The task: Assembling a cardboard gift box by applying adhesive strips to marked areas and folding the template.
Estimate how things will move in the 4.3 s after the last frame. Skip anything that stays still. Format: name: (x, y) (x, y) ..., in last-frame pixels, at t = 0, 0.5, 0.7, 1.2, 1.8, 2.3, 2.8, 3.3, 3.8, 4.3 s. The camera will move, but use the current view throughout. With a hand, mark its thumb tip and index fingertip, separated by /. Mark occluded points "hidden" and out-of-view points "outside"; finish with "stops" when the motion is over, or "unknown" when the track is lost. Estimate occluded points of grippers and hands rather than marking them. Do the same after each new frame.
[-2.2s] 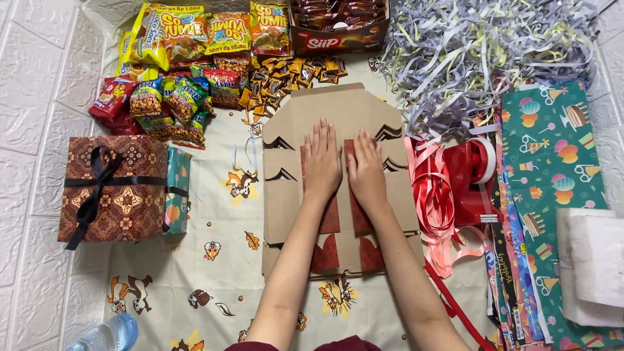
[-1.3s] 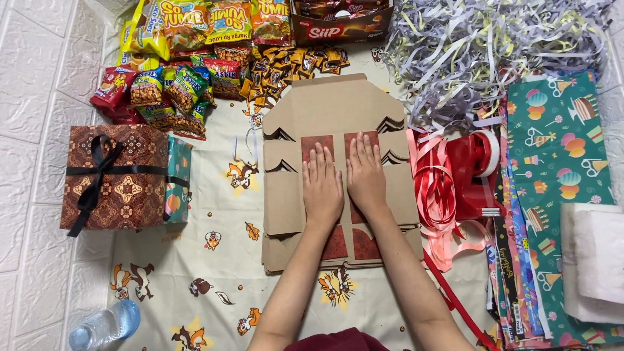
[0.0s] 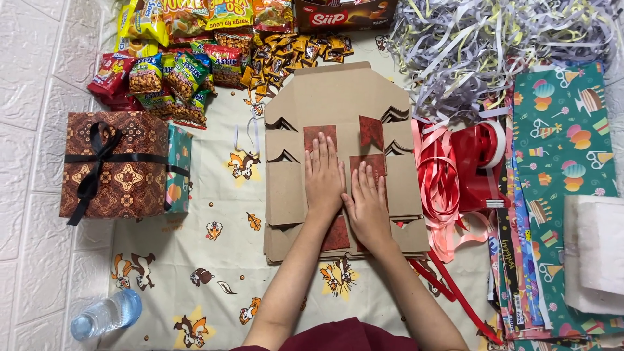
left hand: (342, 163)/(330, 138) (342, 162)/(330, 138) (342, 163)/(329, 138) (343, 164)/(331, 140) (343, 165)/(332, 140) (342, 165)/(331, 141) (342, 162)/(334, 139) (329, 176)/(349, 147) (347, 170)/(348, 143) (345, 171)/(341, 146)
right hand: (341, 195)/(354, 170) (339, 196)/(352, 170) (339, 196)/(351, 170) (356, 163)/(370, 136) (348, 165)/(364, 139) (360, 156)/(365, 134) (358, 158)/(363, 135) (330, 168)/(316, 146) (319, 165)/(301, 148) (318, 166)/(303, 141)

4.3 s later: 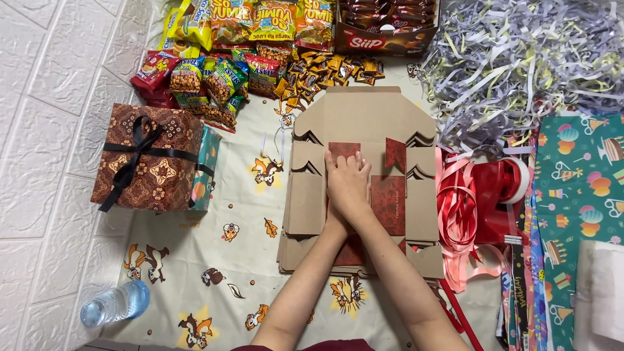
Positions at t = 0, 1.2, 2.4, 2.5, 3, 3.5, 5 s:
right hand: (339, 179)/(327, 153) (377, 184)/(389, 165) stops

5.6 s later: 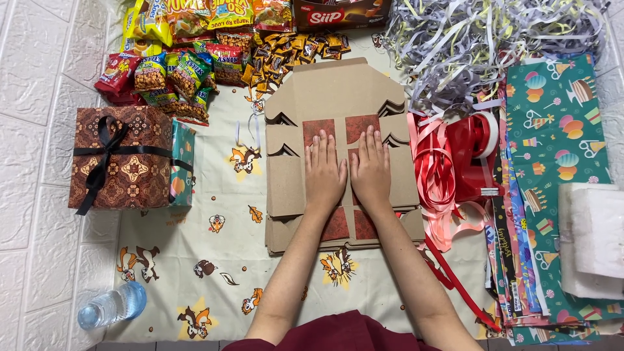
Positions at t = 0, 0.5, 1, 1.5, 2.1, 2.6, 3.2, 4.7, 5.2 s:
left hand: (345, 161)/(331, 137) (345, 161)/(332, 137) (344, 161)/(332, 138) (342, 157)/(339, 136) (350, 163)/(337, 136) (355, 165)/(338, 138) (348, 163)/(339, 137) (354, 183)/(346, 168) (354, 162)/(340, 138)
right hand: (354, 155)/(363, 133) (354, 156)/(363, 134) (354, 156)/(363, 134) (360, 155)/(363, 134) (304, 195)/(302, 172) (303, 198)/(298, 182) (302, 195)/(299, 180) (304, 192)/(305, 179) (301, 223)/(306, 211)

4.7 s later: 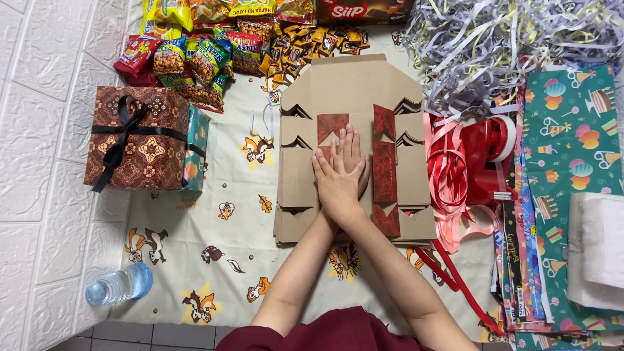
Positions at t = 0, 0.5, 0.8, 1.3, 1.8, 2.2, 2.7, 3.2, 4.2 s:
left hand: (368, 177)/(360, 161) (368, 155)/(356, 131) (367, 154)/(356, 130) (354, 147)/(360, 131) (356, 152)/(361, 134) (356, 152)/(361, 134) (356, 153)/(361, 134) (357, 152)/(361, 134) (357, 159)/(361, 139)
right hand: (318, 182)/(318, 170) (313, 213)/(318, 202) (332, 196)/(329, 201) (368, 144)/(373, 122) (367, 145)/(371, 122) (367, 145)/(371, 122) (368, 145)/(371, 123) (381, 151)/(390, 126) (380, 152)/(397, 128)

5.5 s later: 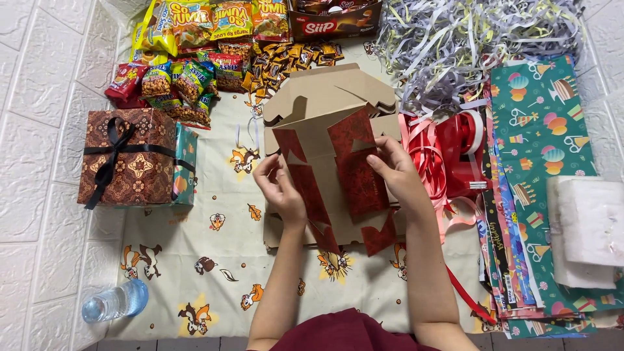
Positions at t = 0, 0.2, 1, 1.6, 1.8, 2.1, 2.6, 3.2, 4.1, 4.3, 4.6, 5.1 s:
red and brown cardboard box template: (333, 168) (330, 167) (335, 156) stops
left hand: (279, 171)/(272, 158) (254, 154)/(263, 144) (310, 143)/(299, 121) (324, 146)/(308, 126) (325, 146)/(308, 126) (325, 145)/(308, 125) (325, 147)/(309, 127) (352, 151)/(346, 129) (355, 155)/(352, 131) (355, 155)/(352, 132) (353, 153)/(351, 131) (348, 155)/(350, 130)
right hand: (370, 157)/(366, 145) (376, 162)/(375, 156) (367, 147)/(376, 125) (341, 149)/(348, 129) (341, 149)/(348, 129) unknown

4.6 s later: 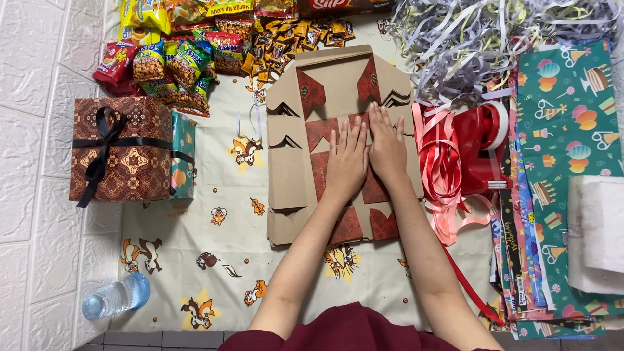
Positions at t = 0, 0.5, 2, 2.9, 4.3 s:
left hand: (366, 148)/(365, 124) (360, 151)/(364, 123) (363, 152)/(364, 126) (364, 150)/(365, 125) (310, 153)/(319, 140)
right hand: (379, 144)/(371, 106) (379, 170)/(376, 135) (376, 169)/(372, 139) (375, 171)/(370, 142) (361, 199)/(368, 174)

